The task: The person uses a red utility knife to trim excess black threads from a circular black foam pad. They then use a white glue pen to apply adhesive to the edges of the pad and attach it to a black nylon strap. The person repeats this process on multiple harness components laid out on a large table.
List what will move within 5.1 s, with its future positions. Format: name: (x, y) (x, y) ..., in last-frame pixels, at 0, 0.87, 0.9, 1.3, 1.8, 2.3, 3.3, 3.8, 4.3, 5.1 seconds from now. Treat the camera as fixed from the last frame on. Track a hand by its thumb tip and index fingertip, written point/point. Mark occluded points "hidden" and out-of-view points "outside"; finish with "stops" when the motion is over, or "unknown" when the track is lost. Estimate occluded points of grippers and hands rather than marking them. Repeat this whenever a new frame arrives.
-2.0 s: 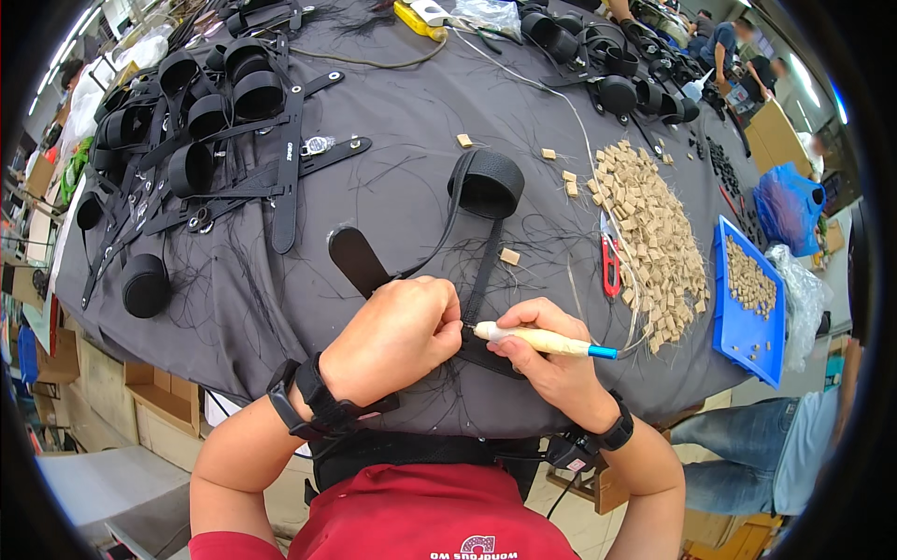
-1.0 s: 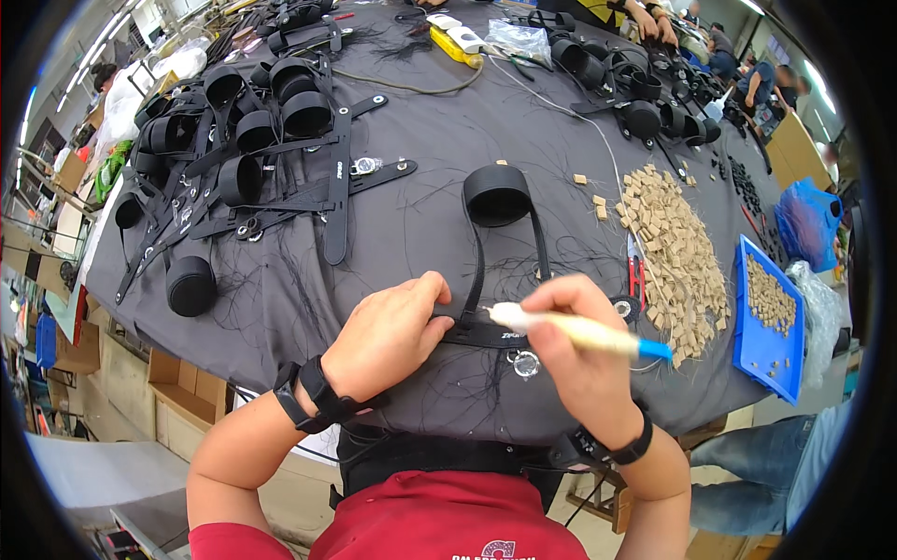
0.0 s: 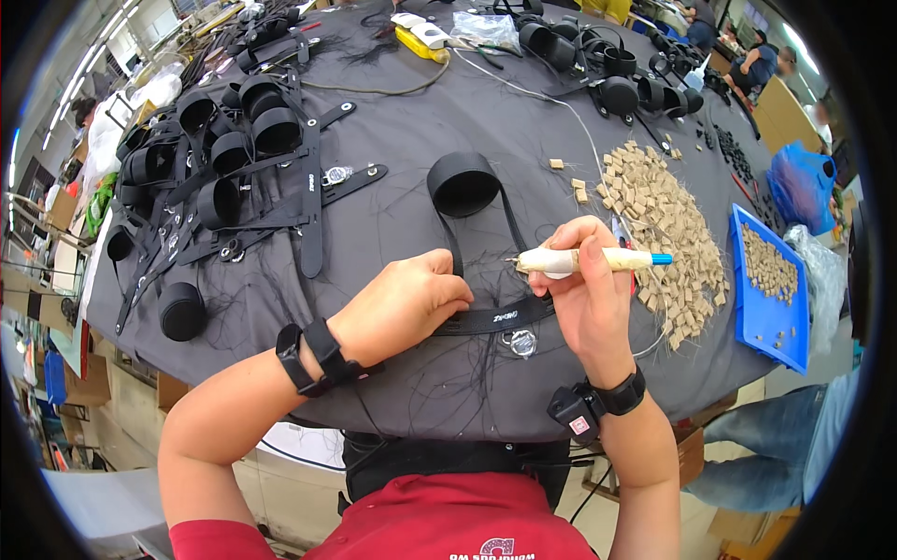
white corded pen tool with blue end: (591, 260) (547, 310) (546, 310) (546, 309) (544, 303) (543, 303) (542, 303) (555, 295) (682, 255) (719, 267)
black cup holder with straps: (479, 252) (480, 249) (479, 249) (479, 250) (470, 254) (472, 253) (472, 253) (470, 251) (487, 247) (517, 124)
left hand: (460, 311)/(465, 296) (447, 288)/(449, 290) (448, 289)/(451, 290) (459, 292)/(458, 290) (456, 285)/(454, 281) (458, 283)/(456, 280) (458, 280)/(456, 277) (452, 269)/(449, 266) (476, 352)/(486, 298) (437, 90)/(454, 88)
right hand: (593, 235)/(557, 241) (499, 303)/(505, 303) (499, 303)/(505, 303) (499, 306)/(506, 305) (498, 297)/(507, 291) (498, 297)/(508, 294) (497, 298)/(504, 294) (515, 285)/(515, 281) (701, 240)/(669, 229) (736, 257)/(720, 243)

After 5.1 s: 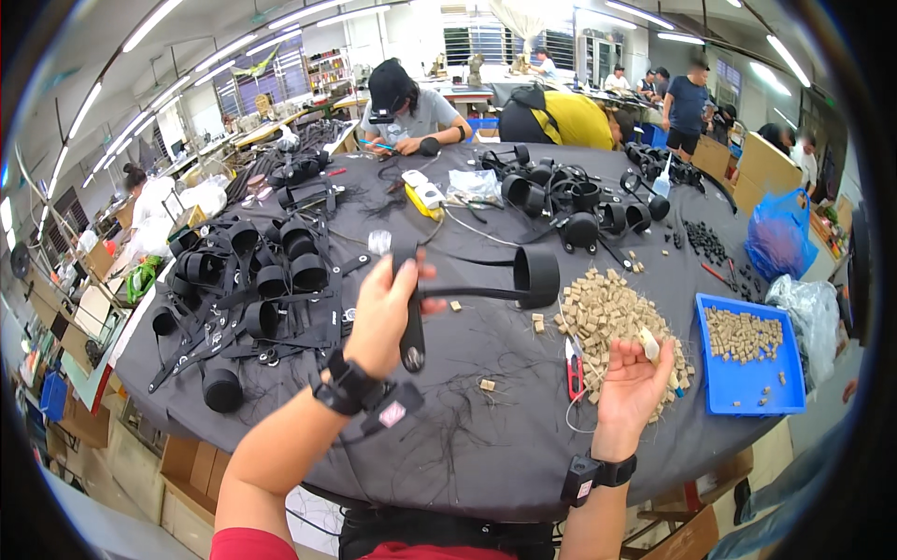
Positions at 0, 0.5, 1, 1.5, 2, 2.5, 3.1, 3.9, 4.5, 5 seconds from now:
white corded pen tool with blue end: (656, 357) (578, 379) (535, 376) (509, 357) (501, 359) (549, 369) (488, 413) (544, 410) (545, 413) (531, 419)
black cup holder with straps: (467, 283) (433, 376) (441, 382) (445, 379) (445, 378) (452, 383) (452, 383) (458, 383) (456, 382) (444, 384)
left hand: (411, 264)/(425, 260) (434, 482)/(446, 471) (425, 426)/(425, 423) (438, 421)/(435, 416) (459, 426)/(459, 416) (458, 412)/(454, 410) (455, 394)/(454, 398) (456, 399)/(455, 402) (465, 437)/(462, 411) (458, 429)/(453, 423)
right hand: (672, 343)/(654, 337) (575, 361)/(558, 362) (510, 369)/(504, 375) (492, 345)/(486, 356) (491, 345)/(480, 353) (512, 359)/(514, 367) (450, 417)/(461, 412) (512, 401)/(515, 400) (519, 403)/(519, 411) (495, 414)/(501, 419)

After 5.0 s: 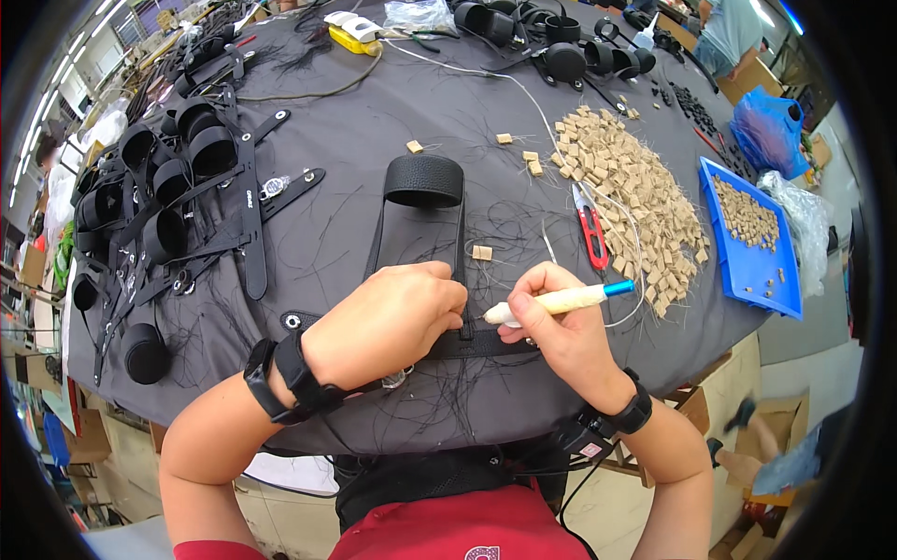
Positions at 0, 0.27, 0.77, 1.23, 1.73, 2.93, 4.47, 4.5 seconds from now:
white corded pen tool with blue end: (559, 301) (559, 302) (555, 303) (553, 304) (554, 304) (551, 306) (484, 259) (487, 257)
left hand: (454, 323)/(445, 316) (462, 317)/(460, 310) (460, 310)/(456, 302) (460, 308)/(457, 300) unknown
right hand: (508, 298)/(513, 303) (509, 298)/(512, 303) (508, 302)/(510, 303) (506, 305)/(508, 304) (506, 305)/(508, 303) (501, 310)/(506, 305) (460, 252)/(451, 277) (464, 248)/(454, 275)

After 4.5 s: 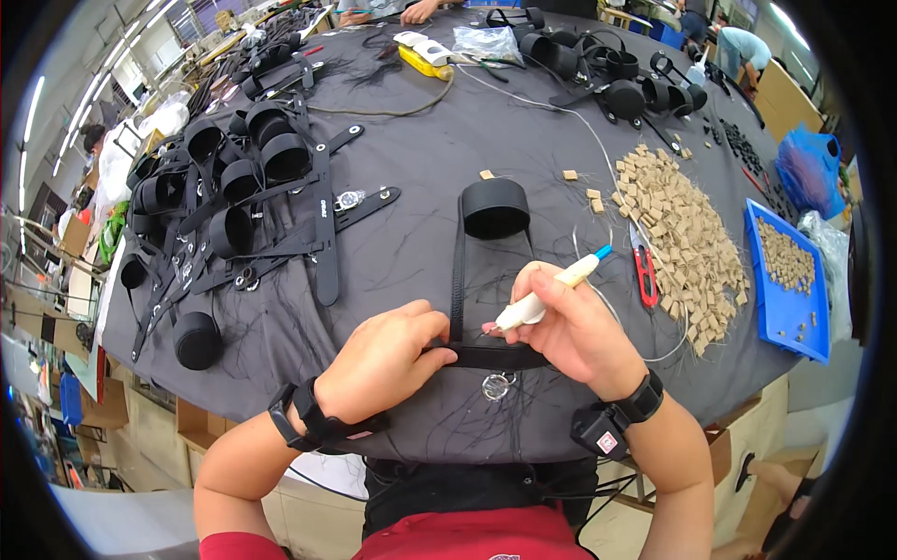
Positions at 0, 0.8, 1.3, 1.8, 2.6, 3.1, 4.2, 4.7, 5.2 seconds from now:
white corded pen tool with blue end: (552, 288) (538, 296) (542, 288) (546, 284) (537, 323) (535, 325) (534, 326) (558, 303) (678, 231)
left hand: (448, 358)/(438, 341) (427, 356)/(427, 351) (454, 342)/(453, 334) (456, 348)/(452, 343) (448, 332)/(446, 338) (456, 332)/(453, 336) (460, 332)/(456, 338) (364, 255)/(367, 242) (452, 239)/(429, 190)
right hand: (533, 279)/(521, 302) (518, 286)/(507, 306) (528, 269)/(516, 298) (534, 260)/(519, 288) (484, 334)/(495, 334) (487, 334)/(495, 333) (488, 336)/(495, 332) (528, 292)/(525, 303) (691, 206)/(678, 216)

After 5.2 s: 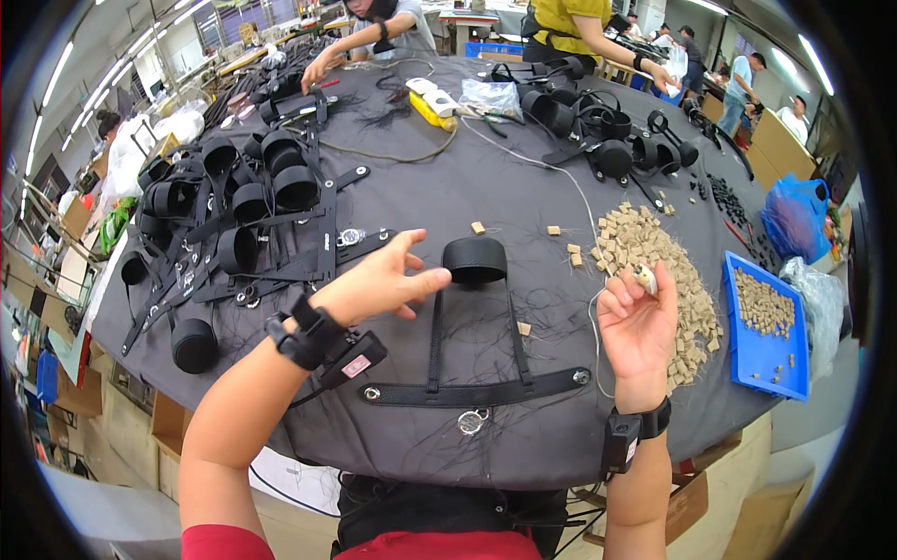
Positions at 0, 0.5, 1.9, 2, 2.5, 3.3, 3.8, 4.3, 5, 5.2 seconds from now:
white corded pen tool with blue end: (649, 283) (660, 288) (557, 295) (548, 289) (550, 307) (549, 318) (549, 318) (550, 317) (552, 314) (546, 318)
black cup holder with straps: (476, 328) (490, 323) (472, 366) (469, 365) (472, 373) stops
left hand: (441, 281)/(424, 234) (457, 257)/(448, 267) (435, 369)/(440, 348) (446, 346)/(442, 325) (449, 332)/(442, 324) (462, 319)/(454, 315) (467, 316)/(458, 311) unknown
right hand: (662, 260)/(649, 269) (674, 264)/(657, 271) (540, 277)/(525, 289) (531, 267)/(518, 283) (512, 296)/(515, 305) (510, 310)/(509, 319) (511, 311)/(510, 317) stops

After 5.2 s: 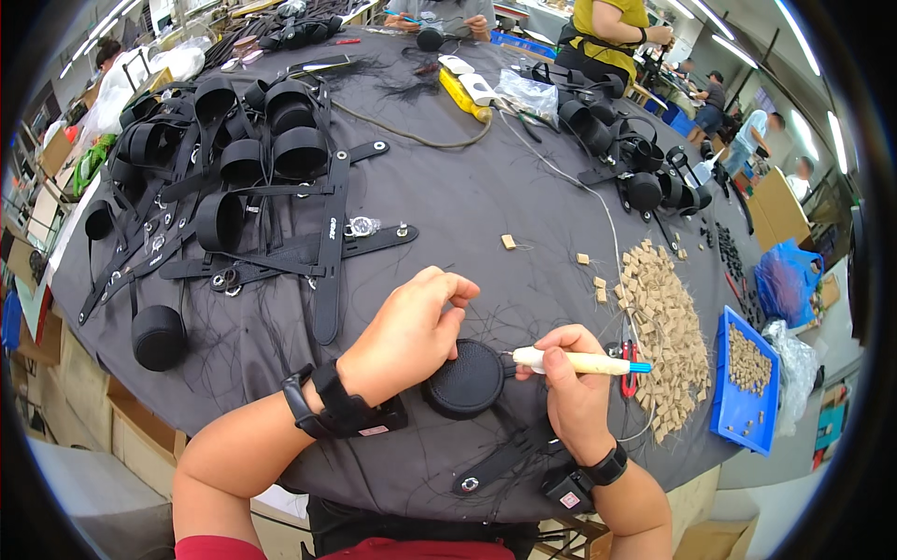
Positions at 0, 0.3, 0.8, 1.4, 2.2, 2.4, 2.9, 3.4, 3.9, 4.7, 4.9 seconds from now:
white corded pen tool with blue end: (580, 363) (573, 372) (573, 372) (571, 364) (574, 362) (575, 362) (621, 347) (596, 354) (611, 334) (617, 363) (611, 357)
black cup holder with straps: (488, 400) (484, 400) (483, 400) (486, 402) (484, 403) (485, 404) (490, 368) (480, 384) (513, 396) (517, 380) (525, 387)
left hand: (461, 312)/(470, 296) (464, 340)/(471, 330) (476, 332)/(465, 330) (478, 331)/(467, 334) (479, 330)/(471, 333) (474, 325)/(470, 327) (463, 339)/(476, 282) (459, 320)/(456, 313) (466, 379)/(468, 372) (457, 430)/(446, 415) (466, 431)/(468, 400)
right hand: (546, 349)/(537, 347) (534, 365)/(527, 355) (532, 363)/(527, 354) (526, 352)/(526, 348) unknown

